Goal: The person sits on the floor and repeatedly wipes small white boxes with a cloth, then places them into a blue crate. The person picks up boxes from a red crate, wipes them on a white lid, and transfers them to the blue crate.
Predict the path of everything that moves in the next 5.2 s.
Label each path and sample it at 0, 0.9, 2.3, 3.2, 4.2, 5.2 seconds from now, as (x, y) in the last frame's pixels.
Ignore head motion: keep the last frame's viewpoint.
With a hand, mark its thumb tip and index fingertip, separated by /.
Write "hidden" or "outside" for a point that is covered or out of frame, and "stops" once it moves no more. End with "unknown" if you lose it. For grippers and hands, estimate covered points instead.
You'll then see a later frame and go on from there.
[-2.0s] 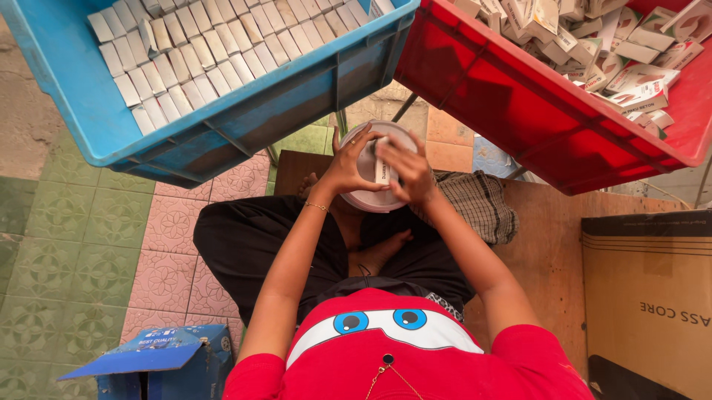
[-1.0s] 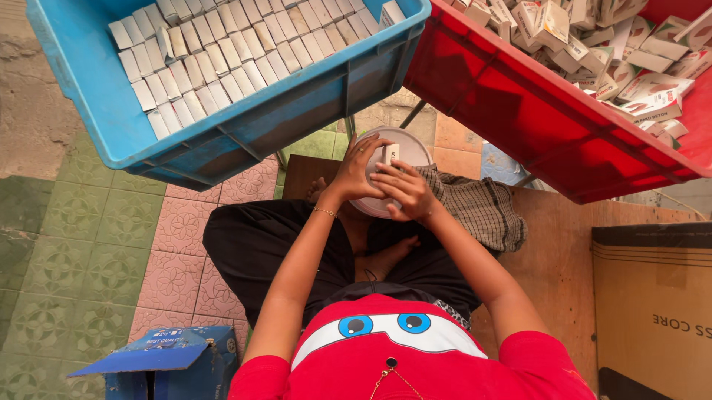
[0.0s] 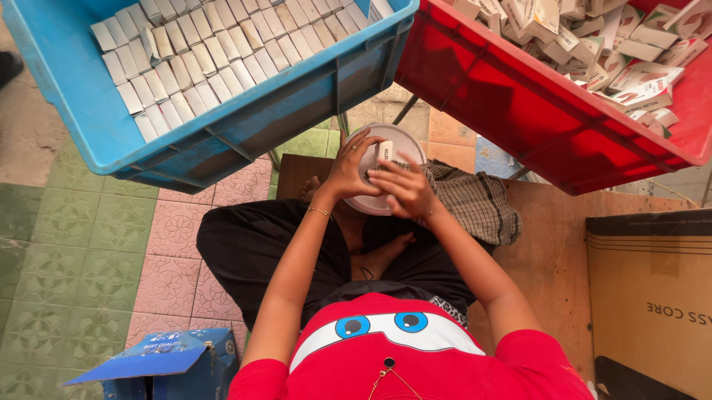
small white printed box: (385, 157) (381, 158) (370, 167) (369, 169) (380, 167) (383, 167)
left hand: (384, 195)/(384, 140) (381, 194)/(383, 140) (373, 191)/(370, 145) stops
right hand: (387, 201)/(369, 180) (384, 209)/(366, 185) (363, 180)/(365, 154) (368, 171)/(370, 148) (368, 186)/(374, 158) (371, 185)/(373, 159)

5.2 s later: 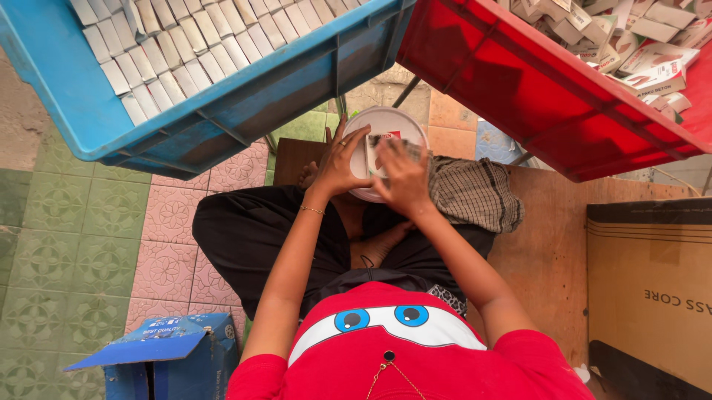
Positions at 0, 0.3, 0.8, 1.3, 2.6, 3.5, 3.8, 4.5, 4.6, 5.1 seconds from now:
small white printed box: (384, 154) (383, 156) (383, 149) (384, 154) (385, 154) (390, 152) (400, 152) (380, 163) (383, 154) (373, 144)
left hand: (374, 186)/(372, 130) (375, 185)/(371, 130) (372, 184)/(371, 130) (374, 187)/(371, 130) (375, 185)/(371, 130) (398, 184)/(392, 120) (399, 177)/(404, 124) (386, 191)/(383, 132) (390, 190)/(386, 129) (380, 181)/(372, 124)
right hand: (371, 173)/(374, 145) (379, 160)/(383, 136) (361, 186)/(362, 157) (401, 176)/(395, 157) (381, 167)/(379, 142) (403, 157)/(401, 142) (410, 167)/(403, 157) (390, 179)/(380, 149) (386, 198)/(379, 160) (375, 199)/(372, 160)

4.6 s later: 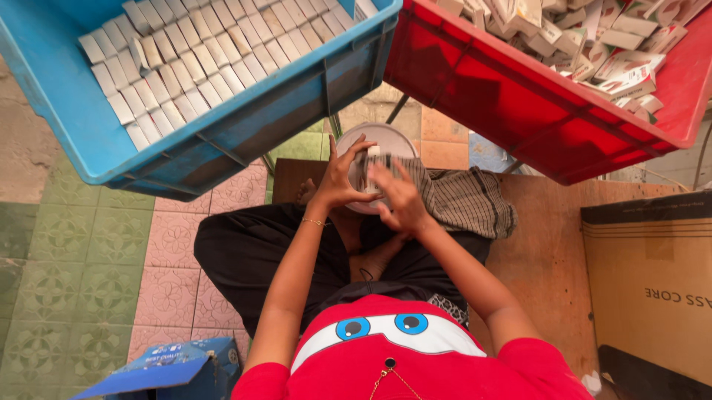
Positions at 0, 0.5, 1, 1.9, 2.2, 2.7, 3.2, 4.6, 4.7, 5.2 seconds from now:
left hand: (382, 201)/(374, 144) (371, 193)/(361, 140) (373, 194)/(361, 139) (371, 194)/(357, 141) (373, 195)/(357, 140) (384, 191)/(365, 137) (363, 192)/(352, 142) (368, 190)/(364, 141) (362, 188)/(363, 142) (370, 195)/(363, 142)
right hand: (377, 208)/(368, 172) (367, 210)/(362, 173) (374, 174)/(375, 138) (373, 197)/(362, 168) (376, 164)/(369, 138) (382, 202)/(380, 173) (355, 197)/(354, 172) (348, 198)/(350, 169) (356, 185)/(358, 156) (356, 191)/(360, 155)

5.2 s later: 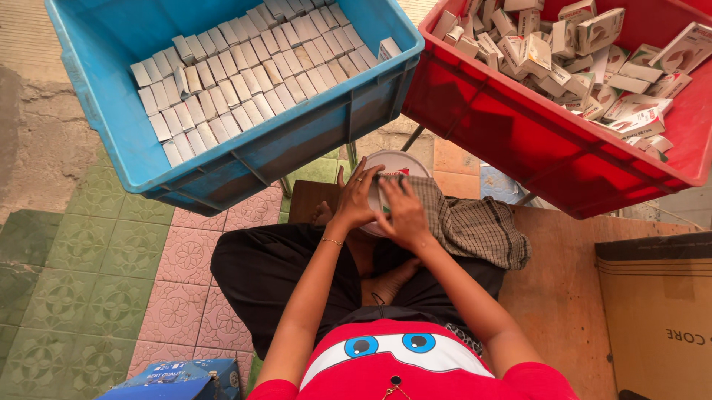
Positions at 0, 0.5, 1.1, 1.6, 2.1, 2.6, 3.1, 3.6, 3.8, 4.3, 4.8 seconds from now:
left hand: (387, 218)/(383, 166) (390, 217)/(383, 167) (389, 216)/(384, 167) (395, 221)/(384, 168) (391, 220)/(384, 168) (412, 214)/(402, 162) (402, 221)/(397, 169) (404, 218)/(393, 167) (401, 214)/(380, 157) (406, 223)/(399, 168) (400, 225)/(401, 170)
right hand: (375, 212)/(381, 178) (390, 200)/(397, 173) (382, 207)/(387, 177) (385, 214)/(391, 183) (407, 213)/(404, 197) (425, 197)/(420, 188) (394, 227)/(405, 182) (406, 195)/(404, 166) (400, 227)/(399, 196) (400, 221)/(391, 188) (398, 227)/(386, 196)

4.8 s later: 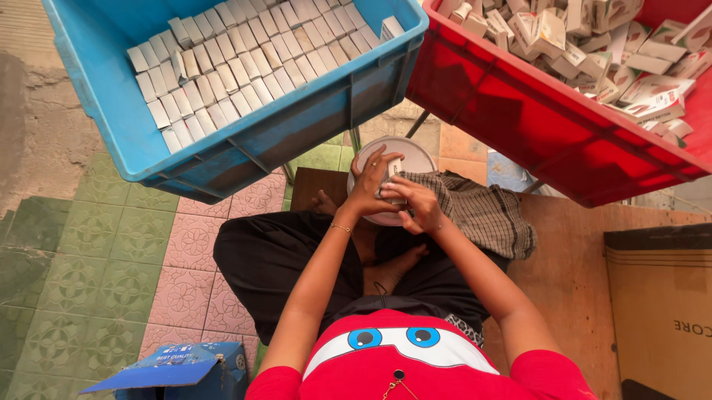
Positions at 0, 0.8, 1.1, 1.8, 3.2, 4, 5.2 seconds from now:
small white printed box: (394, 178) (395, 177) (394, 188) (396, 156) (350, 11) (356, 76) (370, 57)
small white printed box: (392, 29) (392, 29) (392, 29) (392, 29) hidden (368, 43) (387, 63)
left hand: (401, 214)/(402, 158) (412, 199)/(380, 145) (395, 178)/(384, 158) (386, 154)/(364, 135) (369, 42)/outside (355, 100)/(342, 53) (364, 20)/(366, 50)
right hand: (398, 216)/(385, 185) (412, 183)/(409, 174) (399, 182)/(397, 171) (409, 159)/(412, 134) (346, 3)/outside (371, 36)/(366, 19) (389, 33)/(382, 42)

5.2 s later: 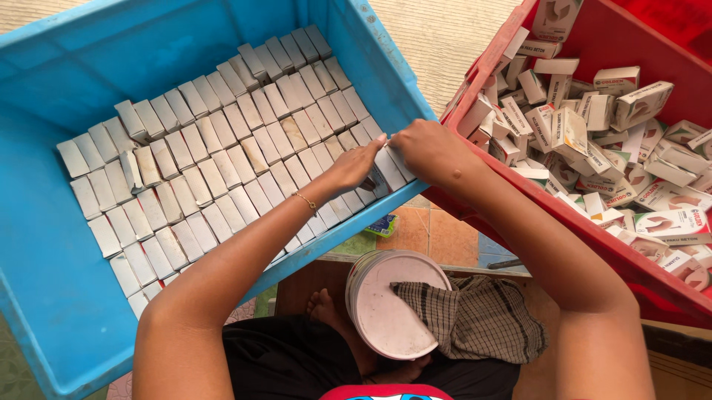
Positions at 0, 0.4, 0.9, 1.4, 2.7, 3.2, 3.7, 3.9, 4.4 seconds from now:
small white printed box: (402, 163) (397, 156) (409, 149) stops
small white printed box: hidden hidden hidden hidden (608, 167) (626, 161) (704, 171) (680, 208) (438, 316)
left hand: (381, 132)/(377, 150) (396, 116)/(374, 134) (388, 128)/(355, 127) (498, 133)/(474, 98) (674, 139)/(619, 149) (696, 131)/(641, 145) outside/(672, 159) (677, 263)/(625, 201) (449, 382)/(412, 334)
right hand: (413, 149)/(401, 154) (406, 134)/(384, 125) (437, 150)/(422, 140) (528, 157)/(520, 144) (612, 155)/(611, 161) (636, 142)/(628, 156) (702, 183)/(687, 182) (675, 242)/(677, 222) (463, 358)/(461, 330)

